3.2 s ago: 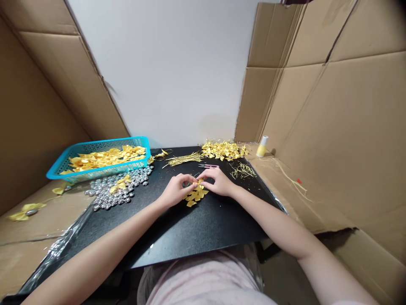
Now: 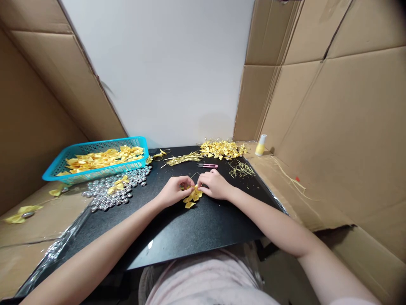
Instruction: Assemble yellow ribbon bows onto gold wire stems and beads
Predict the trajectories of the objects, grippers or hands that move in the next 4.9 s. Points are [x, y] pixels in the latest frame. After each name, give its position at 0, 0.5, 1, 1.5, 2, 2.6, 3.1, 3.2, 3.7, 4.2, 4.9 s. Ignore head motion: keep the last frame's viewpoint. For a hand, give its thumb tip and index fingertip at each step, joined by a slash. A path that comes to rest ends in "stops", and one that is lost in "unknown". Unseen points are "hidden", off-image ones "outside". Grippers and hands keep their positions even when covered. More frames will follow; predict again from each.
yellow ribbon bow: [196, 188] [196, 189] [196, 189] [195, 189] [194, 188] [192, 185] [180, 182] [181, 182] [191, 187] [194, 183] [196, 182]
left hand: [194, 189]/[193, 189] [194, 191]/[192, 192] [195, 190]/[192, 191] [194, 190]/[190, 194] [195, 187]/[187, 190] [190, 185]/[182, 187] [176, 184]/[173, 182] [179, 185]/[177, 185] [193, 188]/[194, 186] [196, 185]/[194, 188] [195, 183]/[193, 184]
right hand: [199, 189]/[200, 189] [198, 190]/[199, 191] [199, 188]/[200, 189] [196, 189]/[199, 190] [193, 187]/[198, 187] [196, 184]/[198, 182] [203, 178]/[204, 177] [203, 178]/[204, 178] [194, 183]/[195, 187] [196, 179]/[196, 183] [196, 179]/[195, 182]

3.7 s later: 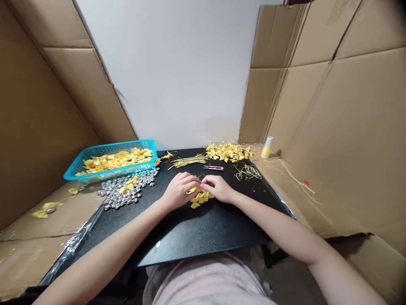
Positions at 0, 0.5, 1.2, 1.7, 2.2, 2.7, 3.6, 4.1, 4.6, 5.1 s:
yellow ribbon bow: [197, 188] [200, 184] [203, 184] [202, 184] [132, 185] hidden hidden hidden hidden hidden
yellow ribbon bow: hidden hidden hidden hidden hidden [208, 192] [203, 184] [200, 186] [202, 183] [201, 188]
left hand: [200, 189]/[200, 188] [202, 186]/[200, 190] [201, 184]/[200, 186] [201, 184]/[198, 188] [139, 174]/[137, 175] [196, 188]/[195, 186] [200, 186]/[199, 186] [195, 179]/[200, 180] [202, 186]/[200, 182] [199, 187]/[198, 189]
right hand: [200, 185]/[201, 189] [202, 181]/[203, 184] [202, 181]/[201, 184] [201, 184]/[209, 193] [204, 184]/[208, 189] [209, 190]/[209, 189] [206, 183]/[208, 183] [203, 184]/[202, 185] [206, 177]/[203, 180] [203, 185]/[202, 185]

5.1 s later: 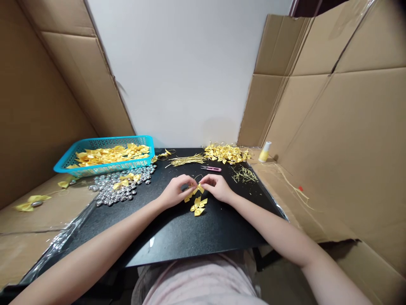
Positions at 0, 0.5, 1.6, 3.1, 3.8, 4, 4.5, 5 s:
yellow ribbon bow: [199, 188] [198, 190] [198, 194] [199, 186] [197, 184] [197, 184] [169, 167] hidden
left hand: [196, 187]/[195, 189] [197, 191]/[194, 192] [199, 190]/[192, 195] [198, 186]/[196, 181] [197, 186]/[196, 182] [199, 187]/[199, 184] [167, 167]/[166, 168] [187, 185]/[190, 183]
right hand: [200, 185]/[200, 185] [203, 187]/[199, 188] [199, 193]/[203, 194] [202, 188]/[207, 189] [200, 186]/[202, 192] [200, 186]/[201, 192] [200, 195]/[201, 196] [201, 196]/[203, 196]

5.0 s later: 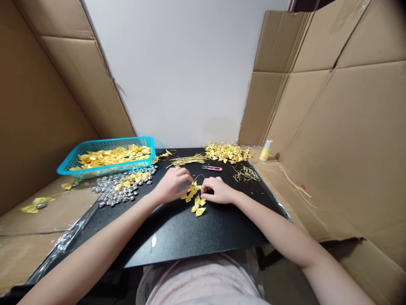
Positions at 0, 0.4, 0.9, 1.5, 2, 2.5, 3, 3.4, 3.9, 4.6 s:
yellow ribbon bow: [200, 201] [200, 185] [198, 187] [198, 186] [198, 185] [199, 184] [198, 190] [198, 192] [197, 187] [196, 187]
left hand: [188, 185]/[191, 183] [193, 185]/[194, 180] [200, 189]/[197, 193] [199, 185]/[198, 186] [199, 180]/[196, 185] [195, 181]/[196, 179] [197, 191]/[194, 192] [199, 191]/[192, 195] [199, 189]/[193, 186] [198, 189]/[196, 186]
right hand: [202, 196]/[204, 196] [205, 182]/[206, 184] [200, 188]/[201, 188] [200, 186]/[201, 189] [200, 181]/[199, 185] [202, 181]/[201, 185] [200, 188]/[200, 191] [198, 189]/[199, 192] [199, 186]/[199, 190] [199, 189]/[202, 188]

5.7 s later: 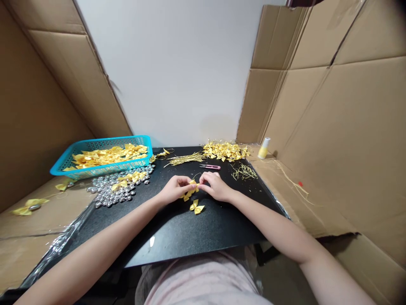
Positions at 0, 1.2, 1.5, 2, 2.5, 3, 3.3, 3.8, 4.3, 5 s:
yellow ribbon bow: [194, 185] [195, 184] [163, 166] hidden hidden hidden hidden hidden hidden hidden
yellow ribbon bow: [197, 207] [197, 207] [197, 206] [194, 192] [196, 186] [197, 183] [197, 182] [197, 185] [196, 183] [197, 191]
left hand: [198, 187]/[194, 190] [198, 186]/[195, 190] [169, 169]/[164, 172] [190, 196]/[193, 178] [197, 184]/[194, 188] [196, 179]/[195, 182] [196, 179]/[195, 182] [196, 186]/[201, 179] [193, 178]/[196, 174] [197, 191]/[192, 198]
right hand: [197, 186]/[202, 187] [198, 185]/[201, 186] [199, 209]/[203, 200] [197, 194]/[200, 195] [196, 185]/[200, 187] [197, 179]/[202, 183] [198, 178]/[203, 182] [197, 184]/[196, 184] [198, 183]/[201, 189] [197, 195]/[201, 199]

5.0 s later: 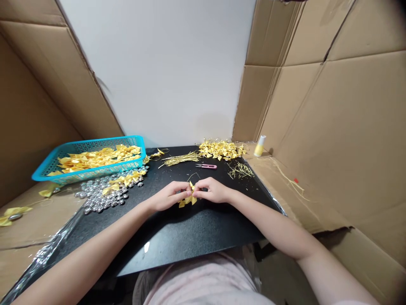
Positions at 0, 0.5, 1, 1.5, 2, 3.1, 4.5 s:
yellow ribbon bow: [193, 192] [191, 192] [192, 191] [192, 191] [192, 192] [192, 191] [129, 179]
left hand: [193, 192]/[188, 200] [190, 190]/[184, 197] [189, 188]/[185, 195] [193, 196]/[189, 200] [192, 193]/[187, 200] [192, 190]/[187, 195] [136, 176]/[134, 169]
right hand: [193, 196]/[197, 200] [192, 192]/[197, 197] [193, 191]/[198, 194] [193, 198]/[197, 198] [193, 193]/[199, 197] [192, 192]/[199, 194] [190, 204]/[196, 198]

